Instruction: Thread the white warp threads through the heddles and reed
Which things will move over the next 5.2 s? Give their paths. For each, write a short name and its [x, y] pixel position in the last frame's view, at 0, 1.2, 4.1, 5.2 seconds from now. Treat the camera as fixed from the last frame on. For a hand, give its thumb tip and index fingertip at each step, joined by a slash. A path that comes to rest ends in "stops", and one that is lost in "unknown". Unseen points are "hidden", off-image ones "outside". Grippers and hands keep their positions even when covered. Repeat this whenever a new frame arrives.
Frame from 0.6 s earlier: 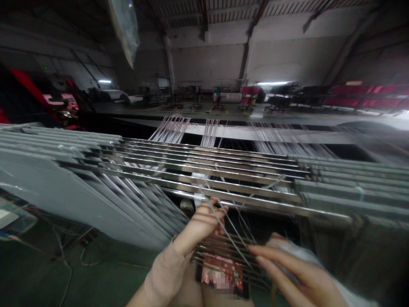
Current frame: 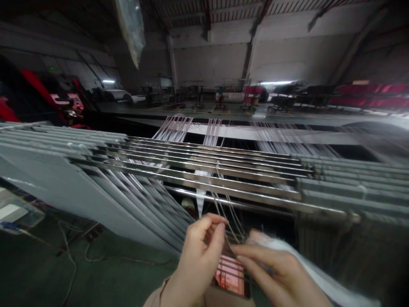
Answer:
bundle of white warp threads: [281, 248] [294, 258] [307, 243] [268, 238]
left hand: [221, 225]/[227, 226] [210, 214]/[214, 204] [232, 247]/[239, 246] [218, 229]/[223, 227]
right hand: [242, 260]/[230, 259] [266, 265]/[249, 239] [285, 241]/[276, 236] [244, 231]/[242, 236]

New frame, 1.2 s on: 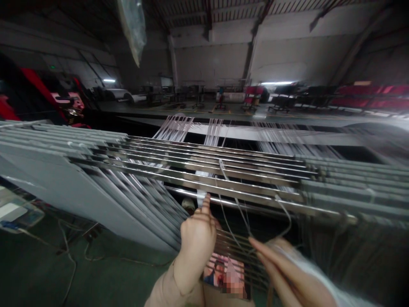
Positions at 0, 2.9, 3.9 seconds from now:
bundle of white warp threads: [297, 260] [309, 245] [270, 240]
left hand: [210, 214]/[215, 204] [233, 248]/[240, 247] [219, 229]/[224, 228]
right hand: [267, 266]/[251, 240] [286, 243]/[278, 237] [245, 232]/[243, 236]

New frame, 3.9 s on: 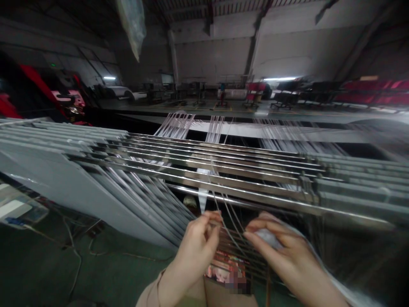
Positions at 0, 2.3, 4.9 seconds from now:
bundle of white warp threads: [272, 237] hidden [308, 245]
left hand: [219, 226]/[225, 225] [256, 277]/[256, 269] unknown

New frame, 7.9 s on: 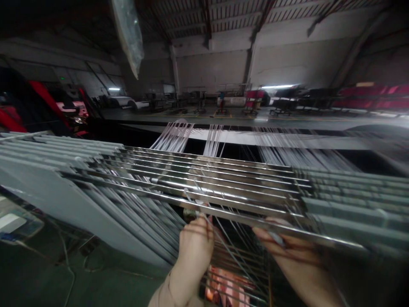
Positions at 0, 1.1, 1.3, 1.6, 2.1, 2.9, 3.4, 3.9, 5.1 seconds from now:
bundle of white warp threads: [277, 236] [279, 243] [278, 248] [278, 248] [261, 242] [256, 247] hidden hidden [270, 237]
left hand: [216, 224]/[218, 222] [218, 217]/[222, 214] [219, 216]/[219, 217] [226, 221]/[225, 219] [225, 245]/[235, 244] [220, 260]/[230, 271] [218, 260]/[206, 231] [201, 272]/[213, 270] [212, 232]/[220, 236]
right hand: [264, 233]/[253, 228] [260, 239]/[250, 234] [255, 239]/[245, 233] [254, 240]/[245, 233] [244, 236]/[241, 238] [235, 242]/[228, 241] unknown

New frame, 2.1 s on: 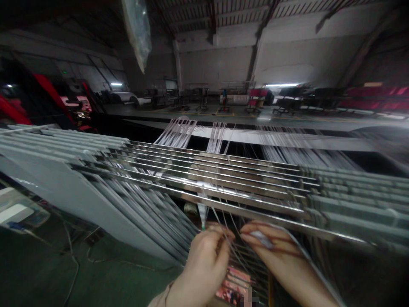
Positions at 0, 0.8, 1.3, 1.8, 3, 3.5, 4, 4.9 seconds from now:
bundle of white warp threads: [263, 239] [258, 243] hidden hidden [272, 234] [274, 236] [269, 230] [267, 227]
left hand: [227, 240]/[237, 239] [222, 254]/[232, 264] [219, 254]/[208, 226] [203, 264]/[215, 263] [214, 227]/[223, 232] [212, 219]/[216, 213] [205, 216]/[209, 212] [206, 220]/[209, 212]
right hand: [246, 232]/[242, 234] [237, 238]/[230, 236] unknown

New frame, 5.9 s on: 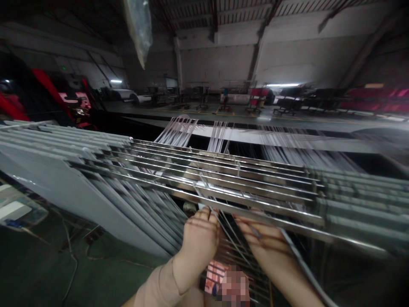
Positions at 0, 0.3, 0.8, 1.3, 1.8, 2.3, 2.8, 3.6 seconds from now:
bundle of white warp threads: [267, 231] [267, 231] [268, 235] [269, 239] [270, 243] [270, 245] [261, 241] [257, 227]
left hand: [212, 225]/[216, 213] [218, 225]/[222, 218] [212, 220]/[212, 217] [211, 219]/[213, 215] [214, 222]/[220, 221] [225, 230]/[228, 231] [217, 217]/[217, 217] [219, 240]/[234, 238]

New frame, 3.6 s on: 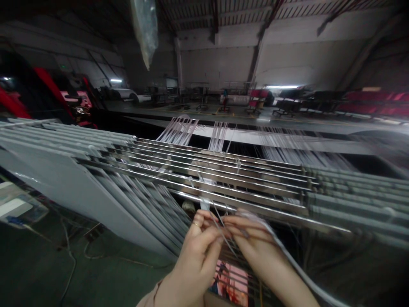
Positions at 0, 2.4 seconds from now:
bundle of white warp threads: [256, 224] [296, 261]
left hand: [219, 236]/[233, 235] [215, 258]/[219, 241]
right hand: [233, 225]/[224, 224] [272, 263]/[258, 250]

